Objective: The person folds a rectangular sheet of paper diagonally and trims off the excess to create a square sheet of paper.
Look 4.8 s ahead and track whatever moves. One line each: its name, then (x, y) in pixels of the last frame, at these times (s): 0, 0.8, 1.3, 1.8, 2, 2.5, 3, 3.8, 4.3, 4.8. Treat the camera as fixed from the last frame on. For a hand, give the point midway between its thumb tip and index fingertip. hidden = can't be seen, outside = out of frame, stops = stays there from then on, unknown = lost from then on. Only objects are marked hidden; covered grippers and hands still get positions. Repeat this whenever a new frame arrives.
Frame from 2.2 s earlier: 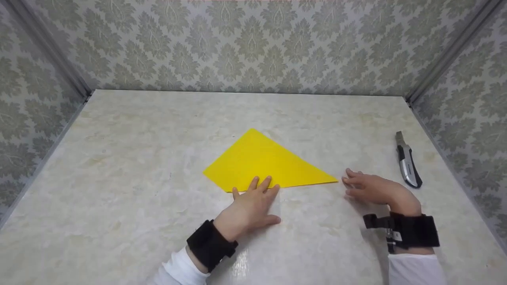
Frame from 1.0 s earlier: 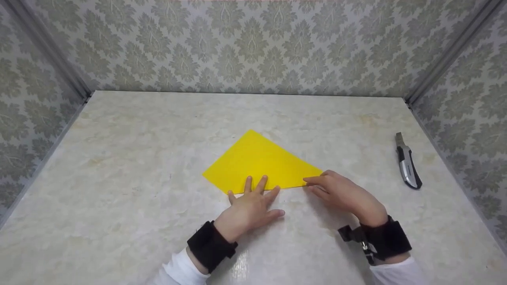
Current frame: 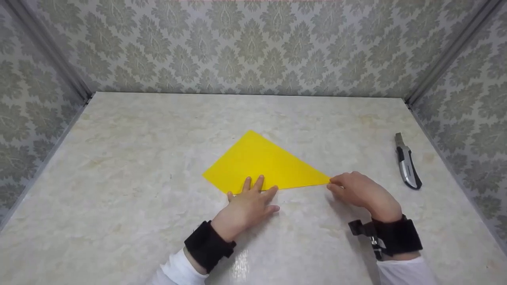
left hand: (273, 196) (252, 196) (263, 203) (254, 206) (249, 211) (240, 207) (239, 202) (222, 176) (215, 170) (220, 176)

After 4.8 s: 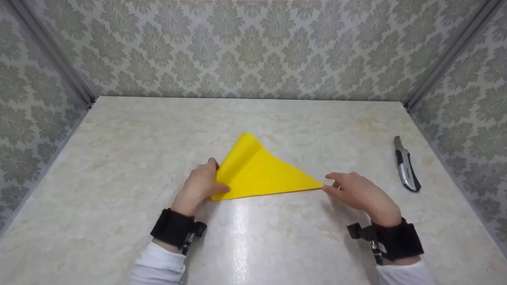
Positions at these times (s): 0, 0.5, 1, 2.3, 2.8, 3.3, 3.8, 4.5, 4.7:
yellow sheet of paper: (257, 171) (271, 165) (295, 168) (300, 152) (302, 156) (300, 159) (300, 157) (305, 170) (303, 171)
left hand: (220, 178) (234, 162) (254, 162) (252, 158) (251, 160) (244, 154) (241, 153) stops
right hand: (319, 183) (312, 169) (314, 150) (331, 145) (332, 145) (329, 147) (333, 148) (337, 150) (340, 151)

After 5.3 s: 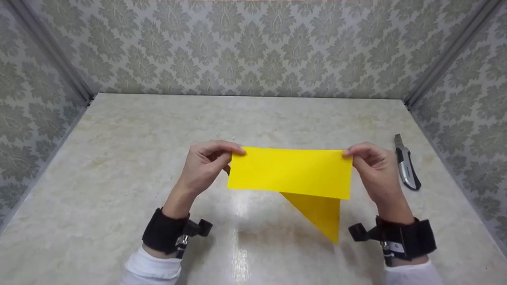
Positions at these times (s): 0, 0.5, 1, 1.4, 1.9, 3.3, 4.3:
yellow sheet of paper: (298, 176) (297, 173) (297, 170) (297, 171) (306, 178) (304, 194) (303, 191)
left hand: (234, 152) (234, 150) (242, 155) (257, 161) (262, 180) (277, 200) (271, 198)
right hand: (340, 153) (339, 152) (331, 153) (331, 149) (323, 154) (305, 169) (307, 163)

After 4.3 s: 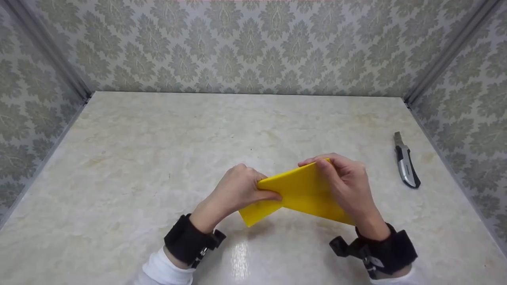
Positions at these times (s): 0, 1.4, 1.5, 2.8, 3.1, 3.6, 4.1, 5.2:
yellow sheet of paper: (302, 190) (304, 166) (304, 166) (302, 173) (301, 188) (307, 197) (308, 197) (305, 190)
left hand: (270, 197) (256, 150) (255, 147) (264, 166) (281, 194) (286, 204) (289, 205) (287, 190)
right hand: (306, 161) (344, 140) (346, 139) (332, 146) (302, 168) (306, 173) (306, 175) (316, 162)

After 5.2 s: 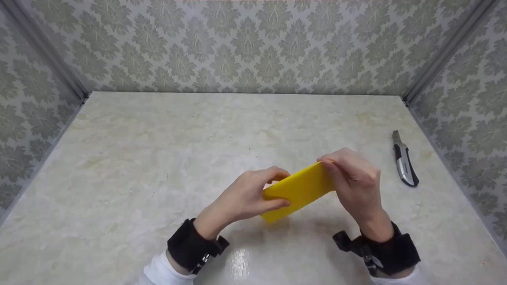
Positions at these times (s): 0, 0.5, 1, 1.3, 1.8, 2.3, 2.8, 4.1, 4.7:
yellow sheet of paper: (303, 189) (289, 209) (289, 211) (292, 205) (305, 190) (319, 173) (318, 166) (305, 169) (308, 170)
left hand: (285, 189) (289, 182) (288, 185) (286, 185) (281, 184) (268, 173) (258, 160) (243, 150) (249, 159)
right hand: (314, 161) (289, 182) (288, 183) (296, 177) (319, 159) (349, 146) (352, 144) (347, 149) (349, 149)

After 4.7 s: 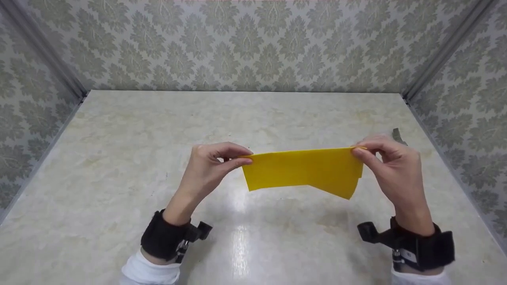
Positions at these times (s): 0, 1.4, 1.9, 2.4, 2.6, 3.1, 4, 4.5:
yellow sheet of paper: (307, 169) (300, 162) (294, 184) (300, 183) (299, 184) (288, 194) (282, 182) (282, 181)
left hand: (248, 158) (245, 156) (276, 181) (278, 183) (279, 184) (284, 170) (272, 162) (273, 162)
right hand: (349, 148) (342, 147) (306, 164) (310, 160) (308, 162) (291, 177) (300, 174) (300, 174)

